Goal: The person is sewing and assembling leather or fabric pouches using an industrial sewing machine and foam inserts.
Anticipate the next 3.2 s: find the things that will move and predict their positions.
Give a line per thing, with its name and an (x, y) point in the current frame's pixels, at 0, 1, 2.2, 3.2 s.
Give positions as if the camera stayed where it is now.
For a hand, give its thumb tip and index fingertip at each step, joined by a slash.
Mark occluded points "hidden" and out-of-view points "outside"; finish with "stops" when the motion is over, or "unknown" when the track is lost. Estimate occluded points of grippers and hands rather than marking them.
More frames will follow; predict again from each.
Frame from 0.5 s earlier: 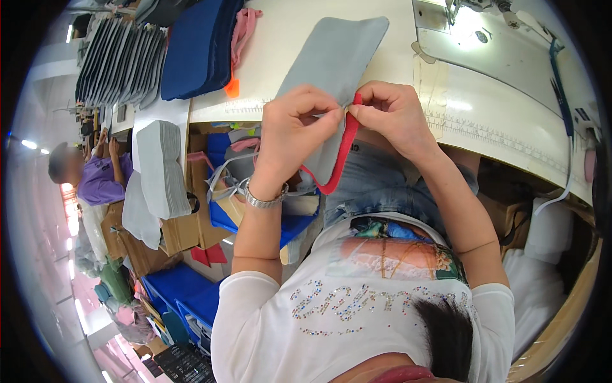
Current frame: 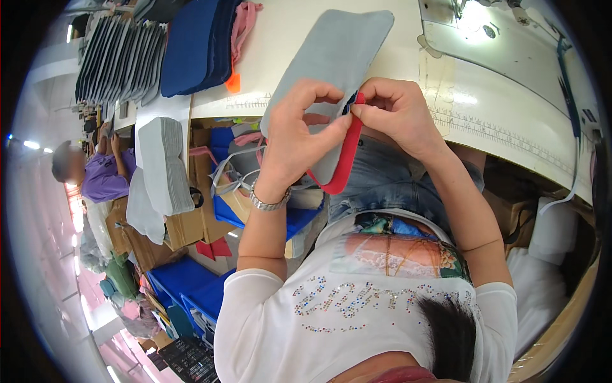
gray fabric panel: (327, 75) (163, 92) (171, 59) (172, 44)
navy and red layered fabric piece: (350, 142) (478, 185) hidden hidden
left hand: (338, 108)/(337, 100) (134, 89)/(133, 73) (196, 38)/(197, 26) (202, 34)/(204, 36)
right hand: (354, 110)/(352, 111) (492, 192)/(494, 185) (488, 184)/(490, 172) (451, 187)/(438, 170)

